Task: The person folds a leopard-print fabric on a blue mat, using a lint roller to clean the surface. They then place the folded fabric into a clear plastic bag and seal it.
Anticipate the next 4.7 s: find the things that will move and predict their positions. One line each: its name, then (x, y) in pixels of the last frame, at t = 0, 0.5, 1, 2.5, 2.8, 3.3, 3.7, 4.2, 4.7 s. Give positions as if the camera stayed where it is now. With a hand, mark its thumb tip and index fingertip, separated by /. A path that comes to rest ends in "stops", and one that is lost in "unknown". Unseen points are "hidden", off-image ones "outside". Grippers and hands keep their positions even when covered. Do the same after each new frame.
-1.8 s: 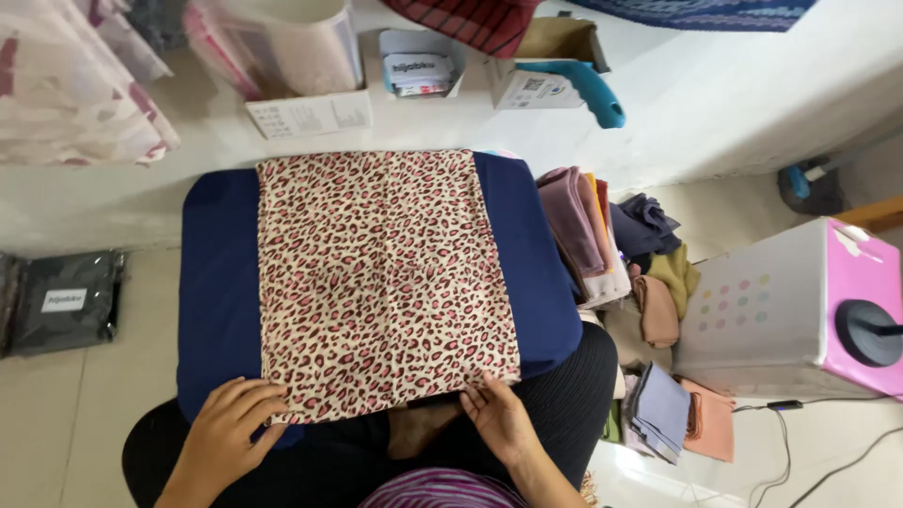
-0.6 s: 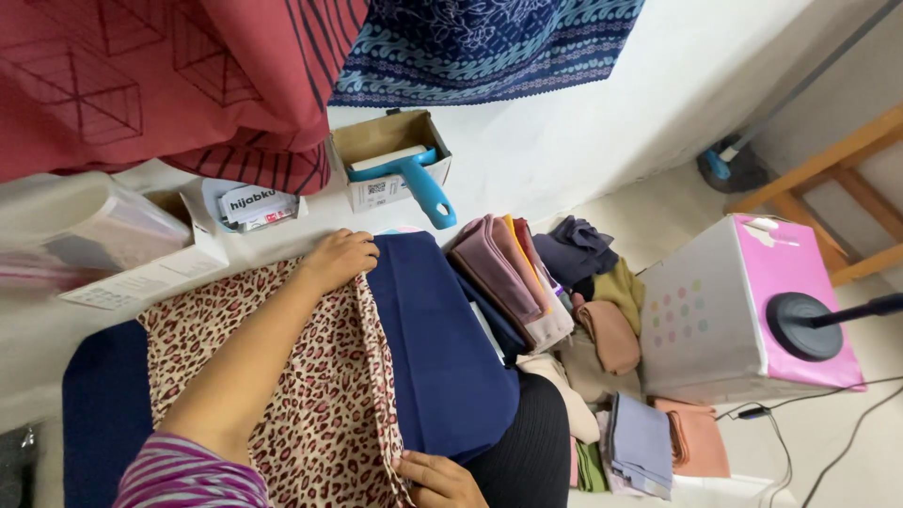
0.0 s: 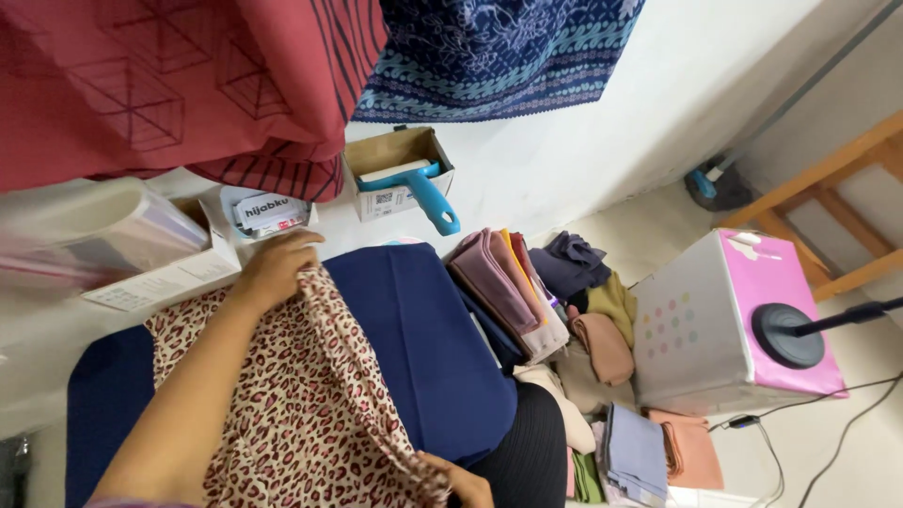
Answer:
leopard-print fabric: (299, 398) (318, 431) (306, 491) (300, 397) (300, 397) (300, 397) (300, 397) (315, 396) (312, 389)
left hand: (308, 269)/(312, 269) (196, 342)/(218, 317) (42, 410)/(51, 415) (269, 343)/(260, 326) (224, 352)/(206, 323) (298, 398)/(283, 362) outside outside outside
right hand: (426, 459)/(419, 461) (476, 390)/(473, 368) (515, 315)/(505, 298) (297, 330)/(305, 299) (354, 307)/(358, 279) (331, 384)/(326, 348) (468, 365)/(475, 370) (461, 407)/(468, 403) (471, 437)/(482, 387)

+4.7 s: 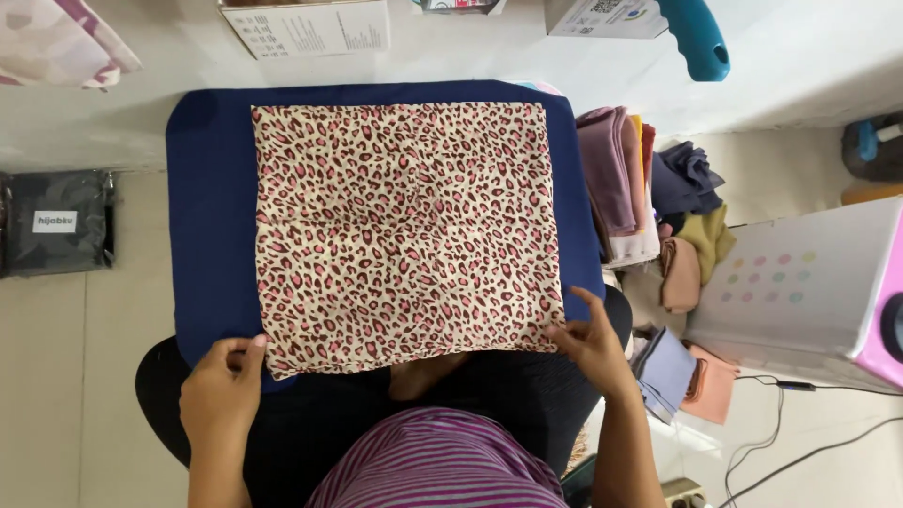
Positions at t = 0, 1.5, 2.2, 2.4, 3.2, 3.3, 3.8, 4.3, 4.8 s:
leopard-print fabric: (406, 233) (402, 163) (395, 178) (397, 178) (393, 169) (394, 170) (398, 168) (401, 174) (398, 176)
left hand: (259, 341)/(244, 355) (256, 114)/(253, 123) (265, 155)/(258, 167) (269, 153)/(259, 166) (268, 204)/(241, 191) (265, 213)/(241, 196) (255, 190)/(252, 177) (263, 203)/(248, 192) (268, 168)/(240, 152)
right hand: (549, 333)/(571, 290) (551, 102)/(552, 112) (524, 126)/(532, 131) (522, 124)/(531, 133) (536, 198)/(542, 188) (537, 205)/(546, 190) (538, 205)/(540, 209) (543, 204)/(551, 203) (523, 149)/(543, 129)

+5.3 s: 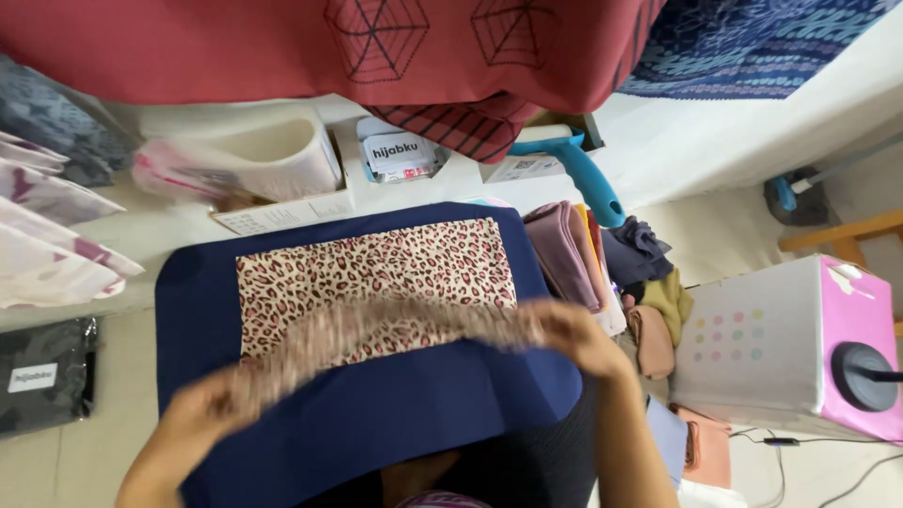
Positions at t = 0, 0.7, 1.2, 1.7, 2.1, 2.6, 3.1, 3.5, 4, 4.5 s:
leopard-print fabric: (378, 294) (378, 358) (395, 353) (394, 348) (395, 365) (399, 366) (392, 330) stops
left hand: (250, 417)/(257, 382) (237, 382)/(224, 389) (271, 368)/(257, 368) (248, 364)/(239, 358) (183, 447)/(163, 453) (225, 329)/(219, 324) (258, 293)/(248, 310) (263, 304)/(252, 310) (270, 334)/(251, 342) (274, 392)/(256, 403)
right hand: (534, 342)/(520, 314) (518, 329)/(529, 329) (509, 341)/(526, 342) (533, 319)/(550, 282) (615, 324)/(626, 315) (522, 270)/(529, 252) (498, 249)/(499, 239) (507, 257)/(507, 234) (504, 294)/(512, 262) (519, 343)/(523, 299)

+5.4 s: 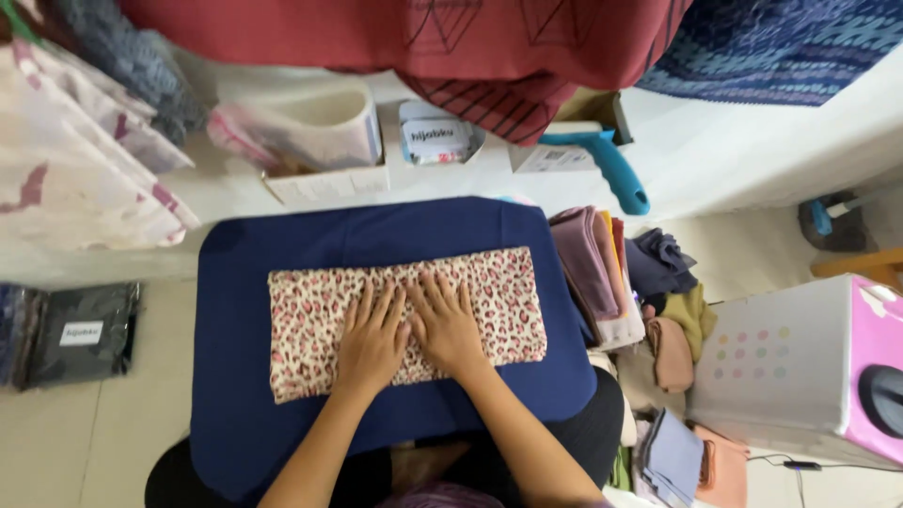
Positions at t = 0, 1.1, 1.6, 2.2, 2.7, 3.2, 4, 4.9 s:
blue-handled lint roller: (600, 152) (600, 152) (600, 152) (616, 113) (348, 373) (546, 336) (480, 285) (491, 269)
left hand: (406, 322)/(403, 289) (357, 296)/(333, 267) (324, 350)/(295, 313) (316, 359)/(283, 325) (298, 353)/(284, 319) (299, 357)/(287, 324) (332, 321)/(319, 286) (332, 322)/(314, 287)
right hand: (411, 317)/(409, 285) (498, 278)/(512, 249) (496, 321)/(520, 286) (614, 143)/(644, 141) (367, 368)/(393, 349) (581, 329)/(598, 345) (511, 273)/(533, 291) (526, 266)/(544, 271)

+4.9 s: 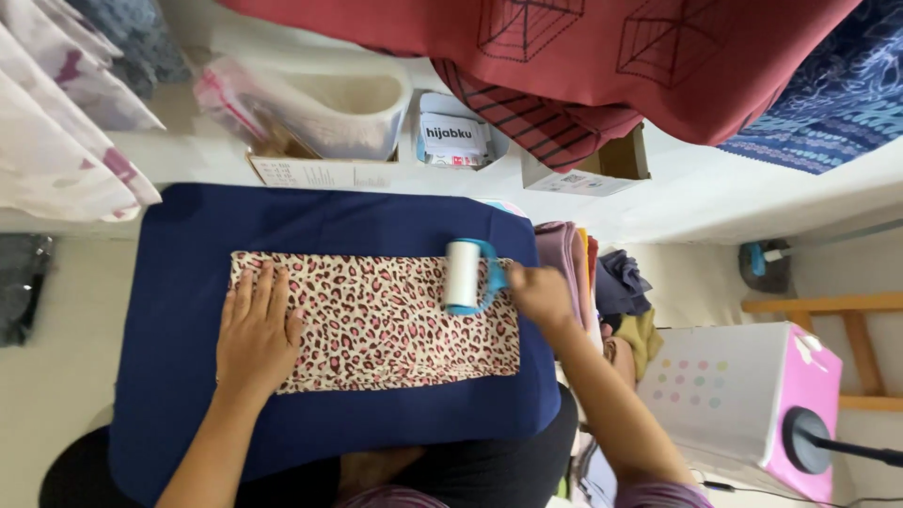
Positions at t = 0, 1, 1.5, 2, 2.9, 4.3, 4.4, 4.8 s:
blue-handled lint roller: (476, 277) (514, 313) (400, 356) (528, 338) (411, 320) (376, 343) (385, 343) (529, 331)
left hand: (299, 311)/(283, 270) (297, 304)/(285, 265) (294, 304)/(281, 265) (292, 310)/(271, 268) (303, 322)/(297, 287) (270, 321)/(264, 275) stops
right hand: (511, 279)/(527, 286) (547, 307)/(562, 328) (434, 338)/(454, 355) (569, 322)/(579, 339) (445, 307)/(470, 321) (414, 316)/(433, 337) (425, 319)/(438, 336) (571, 319)/(574, 341)

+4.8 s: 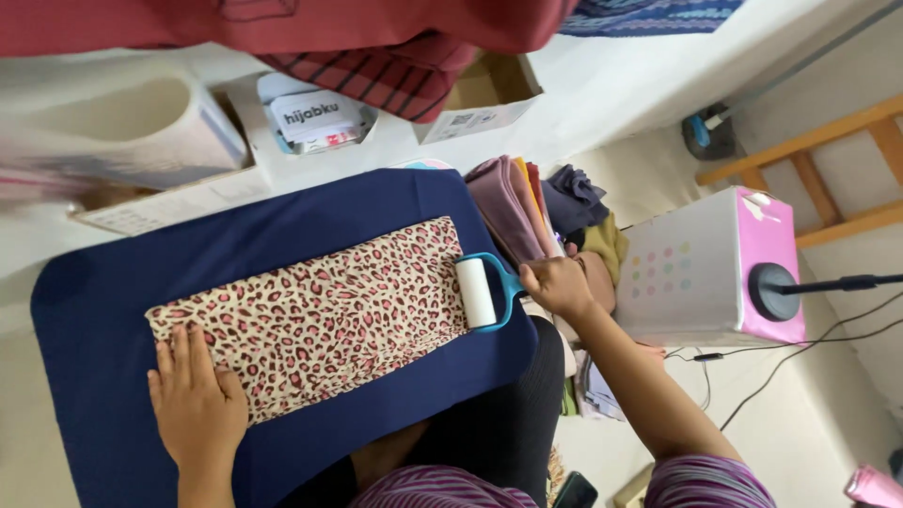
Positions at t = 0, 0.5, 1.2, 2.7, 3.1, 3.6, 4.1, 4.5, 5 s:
leopard-print fabric: (316, 322) (316, 322) (345, 319) (383, 309) (380, 310) (383, 304) (381, 301) (330, 318) (333, 321)
blue-handled lint roller: (488, 291) (520, 91) (512, 120) stops
left hand: (219, 375)/(192, 329) (222, 369)/(197, 325) (196, 338)/(167, 332) (329, 319)/(323, 292) (355, 333)/(324, 290) (394, 326)/(370, 276) (401, 323)/(378, 273) (330, 322)/(330, 300) (297, 285)/(279, 264)
right hand: (525, 267)/(536, 286) (551, 110)/(540, 149) (298, 360)/(288, 328) (359, 297)/(343, 296) (372, 306)/(382, 261) (434, 299)/(449, 269) (444, 310)/(455, 295) (350, 373)/(328, 348) (343, 387)/(323, 361)

